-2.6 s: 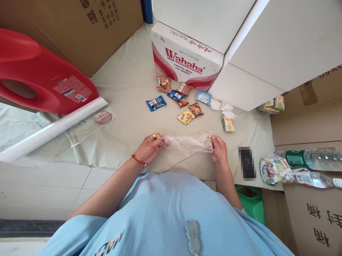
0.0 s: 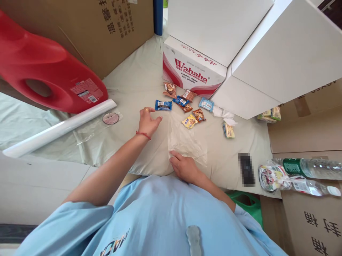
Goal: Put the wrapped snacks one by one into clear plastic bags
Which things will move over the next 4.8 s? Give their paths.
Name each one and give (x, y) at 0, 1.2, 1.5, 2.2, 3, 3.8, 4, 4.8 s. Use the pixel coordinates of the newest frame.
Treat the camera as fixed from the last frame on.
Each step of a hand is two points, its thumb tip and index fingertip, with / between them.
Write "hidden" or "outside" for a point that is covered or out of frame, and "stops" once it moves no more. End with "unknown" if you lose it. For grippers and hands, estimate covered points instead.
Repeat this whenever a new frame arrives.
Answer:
clear plastic film sheet: (186, 141) (184, 143) (184, 145) (177, 146) (176, 144) (176, 144) (175, 144) (181, 146)
left hand: (161, 118)/(155, 112) (165, 144)/(169, 146) (167, 136)/(165, 131) (156, 158)/(158, 139) (153, 152)/(147, 151) (154, 151)/(147, 157) (147, 152)/(145, 157) (169, 138)/(171, 130)
right hand: (173, 164)/(170, 162) (166, 169)/(160, 162) (168, 172)/(161, 170) (191, 142)/(191, 134) (158, 167)/(149, 166) (157, 172)/(149, 169) (157, 173)/(149, 169) (158, 175)/(152, 171)

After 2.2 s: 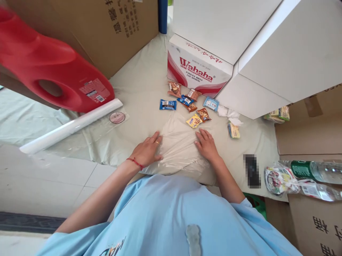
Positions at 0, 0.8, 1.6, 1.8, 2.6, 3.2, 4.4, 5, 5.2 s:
clear plastic film sheet: (181, 146) (180, 143) (180, 144) (180, 144) (185, 146) (183, 148) (176, 154) stops
light blue snack packet: (211, 104) (211, 104) (211, 104) (211, 104) (211, 104) (211, 104) (179, 141) (181, 144) (181, 144)
left hand: (161, 157)/(163, 138) (158, 151)/(152, 150) (158, 150)/(152, 156) (151, 151)/(149, 156) (174, 137)/(175, 130) (173, 138)/(173, 127) (170, 136)/(172, 127) (148, 168)/(159, 156) (147, 168)/(151, 167)
right hand: (195, 142)/(195, 134) (162, 166)/(154, 165) (162, 171)/(153, 168) (161, 172)/(154, 168) (162, 174)/(156, 170) (206, 120)/(204, 117) (183, 148)/(180, 136) (196, 180)/(192, 168) (197, 173)/(194, 173)

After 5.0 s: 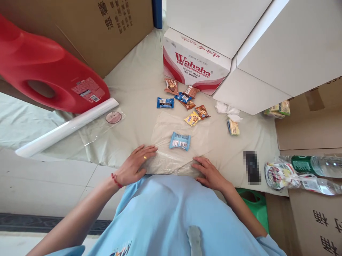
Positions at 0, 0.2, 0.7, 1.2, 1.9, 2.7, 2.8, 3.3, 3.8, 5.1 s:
clear plastic film sheet: (177, 151) (177, 151) (176, 138) (169, 133) (174, 139) (180, 141) (182, 141) (189, 141) (174, 137) (255, 123)
light blue snack packet: (180, 142) (180, 142) (180, 142) (182, 142) (180, 140) (178, 142) (179, 142) (180, 140) (174, 138) (255, 123)
left hand: (147, 167)/(158, 155) (146, 167)/(150, 165) (153, 125)/(154, 125) (178, 148)/(185, 141) (166, 149)/(173, 146) (163, 140)/(157, 142) (170, 140)/(165, 142) (179, 152)/(185, 142) (179, 154)/(186, 143) (160, 147)/(161, 146)
right hand: (195, 178)/(191, 166) (197, 170)/(194, 171) (203, 135)/(200, 134) (182, 125)/(182, 119) (185, 152)/(173, 145) (184, 151)/(174, 148) (184, 151)/(173, 148) (198, 144)/(200, 137) (177, 135)/(176, 134) (258, 126)/(260, 125)

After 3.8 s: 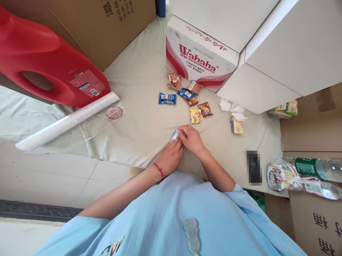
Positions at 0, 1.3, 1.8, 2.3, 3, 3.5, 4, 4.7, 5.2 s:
clear plastic film sheet: (176, 136) (261, 124) (250, 114) stops
light blue snack packet: (176, 136) (260, 124) (250, 114) stops
yellow-green wrapped snack: (237, 127) (237, 127) (237, 127) (232, 132) (246, 123) stops
clear plastic film sheet: (239, 117) (239, 117) (239, 117) (239, 117) (239, 117) (254, 113) (202, 146) (181, 149) (181, 152)
left hand: (181, 152)/(187, 142) (162, 145)/(162, 143) (155, 152)/(159, 147) (155, 152)/(159, 147) (154, 152)/(158, 147) (155, 153)/(159, 149) (162, 146)/(164, 148) (172, 144)/(170, 143) (176, 147)/(169, 140)
right hand: (179, 133)/(177, 132) (263, 127)/(265, 126) (255, 117)/(254, 117) (233, 128)/(235, 130) (251, 126)/(253, 123) (254, 116)/(255, 115) (204, 146)/(206, 143) (200, 158)/(199, 156) (190, 156)/(190, 157)

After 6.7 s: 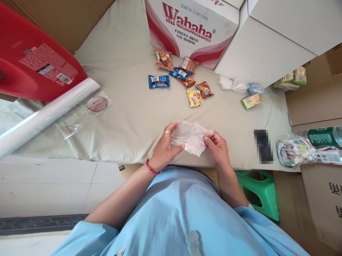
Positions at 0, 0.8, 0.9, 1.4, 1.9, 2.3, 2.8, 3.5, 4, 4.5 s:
clear plastic film sheet: (191, 137) (182, 132) (182, 130) (184, 130) (197, 125) (197, 124) (197, 121) (194, 121) (176, 138) (180, 118)
left hand: (185, 143)/(179, 127) (157, 121)/(162, 129) (150, 117)/(155, 126) (151, 116)/(152, 122) (198, 150)/(196, 139) (200, 137)/(199, 142) (192, 131)/(193, 136) (185, 128)/(191, 128) (146, 108)/(158, 120) (152, 120)/(157, 125)
right hand: (204, 136)/(204, 139) (208, 133)/(208, 135) (215, 132)/(215, 134) (219, 132)/(219, 134) (214, 133)/(214, 137) (213, 131)/(210, 129) (201, 133)/(202, 133) (194, 138)/(197, 139) (239, 137)/(238, 139) (186, 138)/(189, 134)

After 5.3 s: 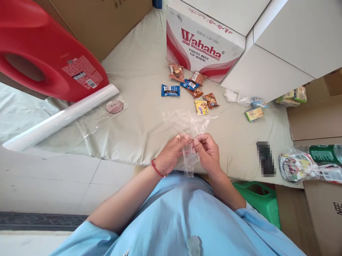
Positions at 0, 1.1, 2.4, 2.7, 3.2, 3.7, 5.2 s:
clear plastic film sheet: (187, 135) (189, 146) (184, 142) (193, 145) (185, 144) (186, 144) (184, 148)
light brown snack packet: (176, 73) (176, 73) (176, 73) (176, 73) (176, 73) (176, 73) (187, 134)
left hand: (188, 133)/(189, 139) (176, 133)/(177, 125) (176, 124)/(178, 116) (165, 112)/(163, 105) (173, 132)/(175, 121) (173, 140)/(171, 124) (172, 139)/(170, 123)
right hand: (195, 142)/(196, 143) (211, 139)/(212, 140) (194, 154)/(191, 142) (204, 172)/(200, 159) (201, 167)/(195, 159) (187, 90)/(187, 86) (189, 140)/(186, 127)

